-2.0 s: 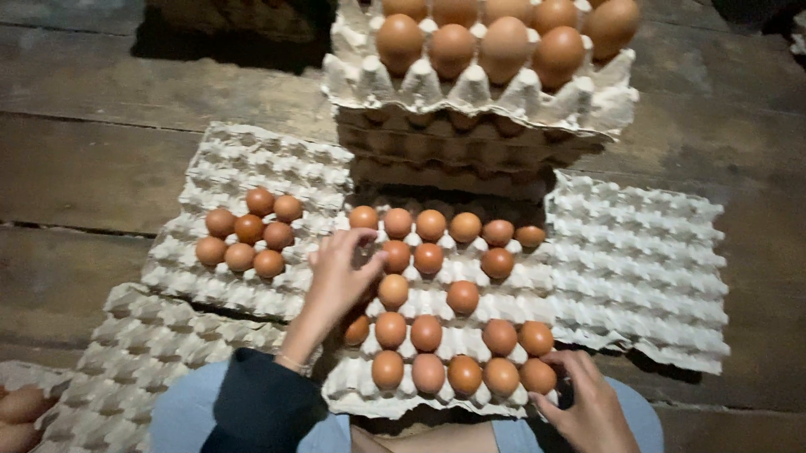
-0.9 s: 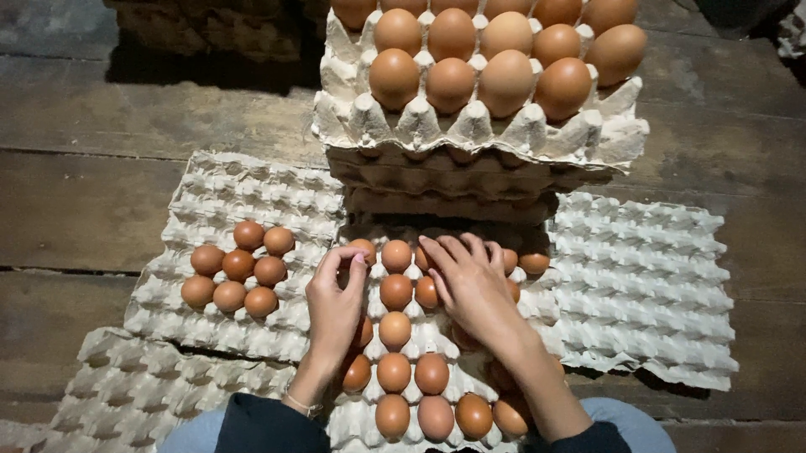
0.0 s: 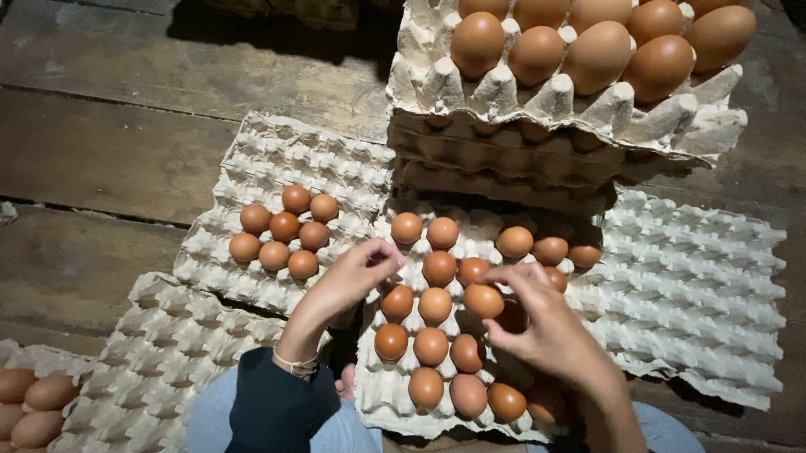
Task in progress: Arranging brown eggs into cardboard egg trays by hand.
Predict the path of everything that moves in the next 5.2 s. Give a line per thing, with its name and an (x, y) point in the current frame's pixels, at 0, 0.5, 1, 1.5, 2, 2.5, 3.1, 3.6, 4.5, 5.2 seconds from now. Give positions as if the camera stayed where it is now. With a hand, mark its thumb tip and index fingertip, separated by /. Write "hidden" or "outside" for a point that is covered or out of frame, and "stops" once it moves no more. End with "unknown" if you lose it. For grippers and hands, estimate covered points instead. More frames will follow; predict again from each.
light brown egg: (482, 299) (471, 314) stops
brown egg: (397, 301) (398, 302) (396, 286) (406, 284) (411, 302) (401, 299) stops
brown egg: (550, 249) (550, 249) (550, 249) (550, 249) (550, 249) (550, 249) (555, 250) (593, 258) (578, 259) (444, 313)
left hand: (398, 263)/(399, 269) (383, 327)/(395, 287) (392, 310)/(399, 278) (414, 294)/(423, 289) (425, 333)/(428, 290) (413, 329)/(414, 292) (423, 308)/(419, 274) (422, 304)/(417, 271) (413, 273)/(419, 258) (459, 283)/(464, 290)
right hand: (490, 328)/(484, 281) (481, 339)/(470, 300) (522, 321)/(514, 289) (573, 337)/(566, 304) (621, 295)/(618, 269) (587, 270)/(591, 239) (566, 267)/(558, 239) (625, 269)/(601, 228) (586, 245)/(569, 220) (590, 314)/(586, 274)

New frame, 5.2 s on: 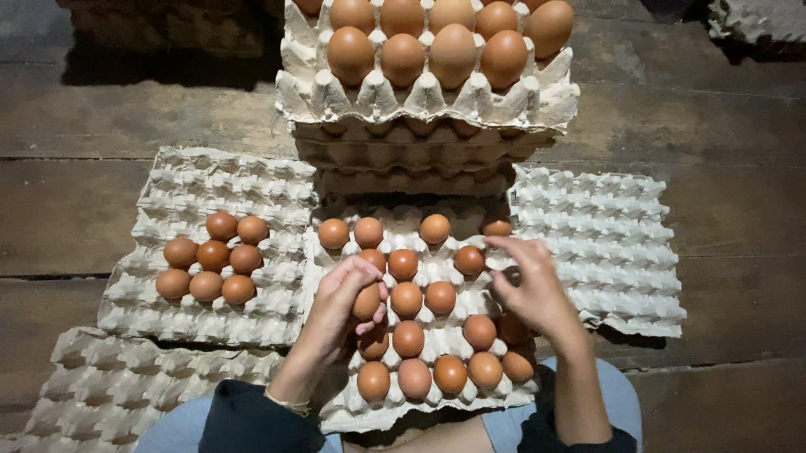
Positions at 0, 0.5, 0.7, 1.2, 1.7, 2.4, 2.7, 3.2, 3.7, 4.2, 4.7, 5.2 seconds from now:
brown egg: (366, 299) (372, 288) (373, 284) (307, 270) (278, 276) (297, 294) (302, 294) (228, 247) (174, 217) (192, 221) stops
dark brown egg: (470, 260) (488, 265) (510, 263) (515, 271) (494, 293) (463, 325) (460, 348) hidden hidden hidden hidden hidden
reddish brown egg: (408, 337) (408, 337) (408, 337) (408, 337) (408, 337) (426, 325) (427, 318) (412, 303) (375, 288) (388, 297) (303, 250) (238, 194)
left hand: (370, 268)/(378, 274) (360, 268)/(380, 262) (361, 261)/(385, 257) (294, 237)/(318, 245) (266, 251)/(278, 247) (301, 268)/(307, 260) (305, 259)/(326, 262) (196, 242)/(226, 226) (190, 224)/(167, 202) (198, 230)/(195, 210) (150, 295)/(133, 286) (174, 298)/(159, 291)
right hand: (496, 277)/(485, 242) (485, 290)/(479, 246) (503, 271)/(494, 240) (498, 270)/(496, 261) (435, 361)/(410, 328) (438, 339)/(417, 306) (443, 325)/(409, 295) (411, 326)/(392, 290) (371, 300)/(350, 274) (388, 306)/(370, 284) (305, 263)/(297, 238) (241, 209)/(240, 183)

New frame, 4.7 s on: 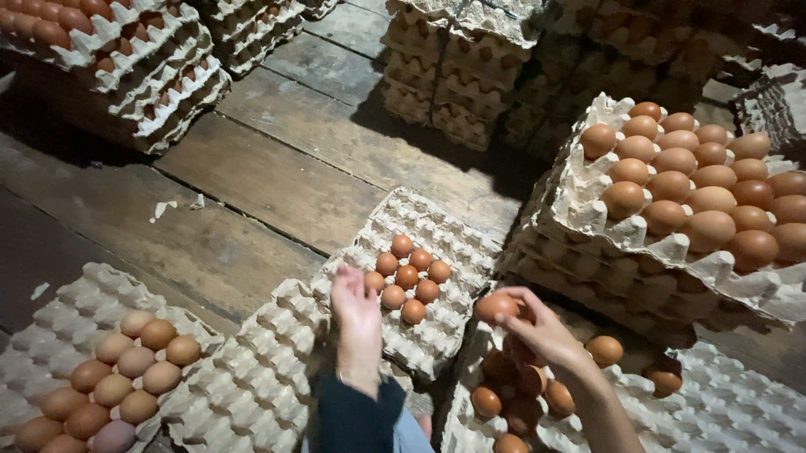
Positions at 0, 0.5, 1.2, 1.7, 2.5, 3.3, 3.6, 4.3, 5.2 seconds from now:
brown egg: (497, 366) (497, 366) (497, 366) (497, 366) (497, 366) (497, 366) (497, 366) (504, 348) (499, 332)
dark brown egg: hidden hidden (475, 244) (453, 249) stops
reddish brown egg: (496, 308) (440, 239) stops
left hand: (354, 282)/(345, 269) (372, 293)/(361, 282) (379, 292)/(376, 285) (381, 290)/(373, 281) (417, 268)/(424, 260) (510, 307)/(503, 287) (489, 324)/(494, 323) (507, 347)/(504, 340) (514, 350)/(516, 341)
right hand: (503, 321)/(498, 297) (439, 251)/(445, 232) (471, 229)/(476, 241) (453, 256)/(452, 251) (623, 374)/(611, 352) (643, 422)/(637, 397) (609, 420)/(607, 397) (542, 404)/(534, 366) (561, 371)/(558, 347)

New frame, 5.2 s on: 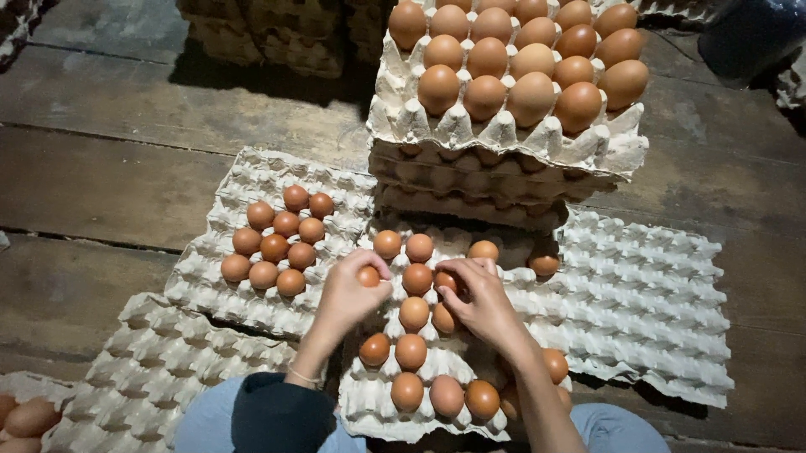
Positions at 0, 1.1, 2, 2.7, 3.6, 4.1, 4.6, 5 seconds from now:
brown egg: (369, 276) (390, 294) (204, 277) (217, 269) (293, 262) (341, 246) (328, 258) (330, 262)
reddish brown egg: (417, 278) (455, 308) (296, 196) (281, 193) (275, 191) stops
left hand: (390, 288)/(387, 279) (402, 253)/(409, 275) (174, 270)/(195, 274) (191, 267)/(208, 260) (298, 249)/(274, 223) (221, 218)/(243, 222) (194, 238)/(204, 229) (236, 225)/(236, 216)
right hand: (443, 290)/(435, 268) (443, 324)/(440, 300) (281, 207)/(290, 179) (305, 210)/(276, 170) (298, 273)/(266, 242) (338, 267)/(329, 236) (340, 276)/(327, 250) (447, 293)/(439, 262)

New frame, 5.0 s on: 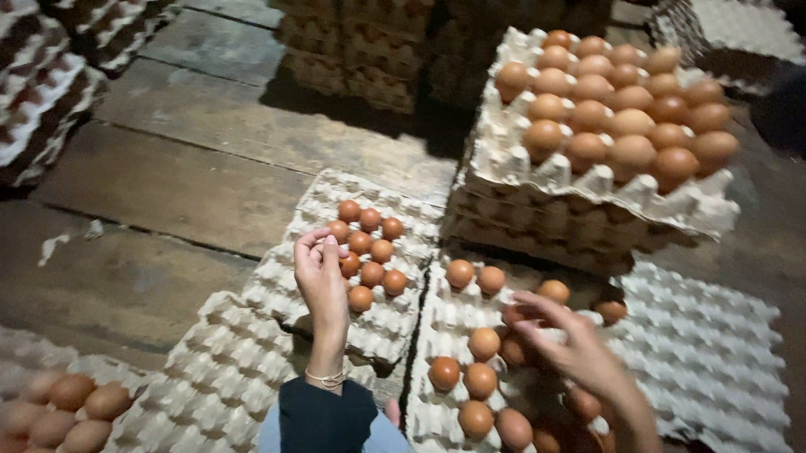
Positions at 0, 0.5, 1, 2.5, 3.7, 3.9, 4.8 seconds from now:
light brown egg: (480, 380) (480, 380) (480, 380) (480, 380) (405, 286) (346, 264) (405, 254)
pinkish brown egg: (514, 428) (514, 428) (514, 428) (514, 428) (541, 401) (525, 402) (520, 394)
orange-brown egg: (619, 415) (619, 415) (619, 415) (630, 434) hidden hidden hidden
left hand: (330, 241)/(329, 232) (489, 304)/(494, 290) (461, 288)/(471, 278) (455, 370)/(458, 359) (392, 282)/(405, 263) (347, 259)/(341, 251) (415, 264)/(403, 239)
right hand: (522, 331)/(513, 299) (690, 384)/(673, 364) (646, 436)/(634, 385) (598, 427)/(590, 400) (550, 410)/(536, 376) (533, 417)/(521, 373) (528, 409)/(516, 378)

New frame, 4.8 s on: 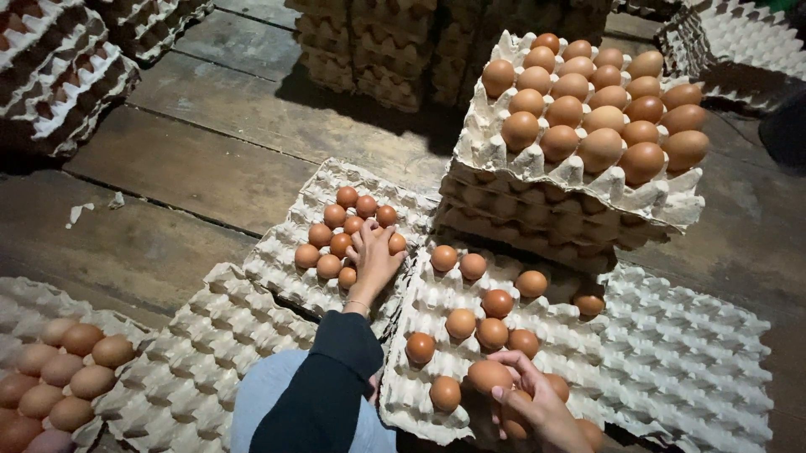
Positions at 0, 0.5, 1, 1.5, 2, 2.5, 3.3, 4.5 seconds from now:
pinkish brown egg: (490, 377) (460, 355) (387, 287) (365, 291) stops
orange-brown egg: hidden hidden hidden hidden (406, 244) (383, 283) (336, 302) (339, 301)
left hand: (404, 254)/(394, 229) (315, 238)/(315, 219) (280, 247)/(272, 236) (282, 252)/(274, 243) (282, 251)/(278, 243) (285, 253)/(280, 246) (290, 252)/(283, 245) (433, 273)/(430, 250)
right hand: (495, 390)/(488, 362) (466, 363)/(461, 343) (382, 295)/(389, 274) (372, 298)/(370, 284) (419, 252)/(407, 229) (385, 298)/(387, 271) (349, 321)/(328, 293) (588, 350)/(581, 332)

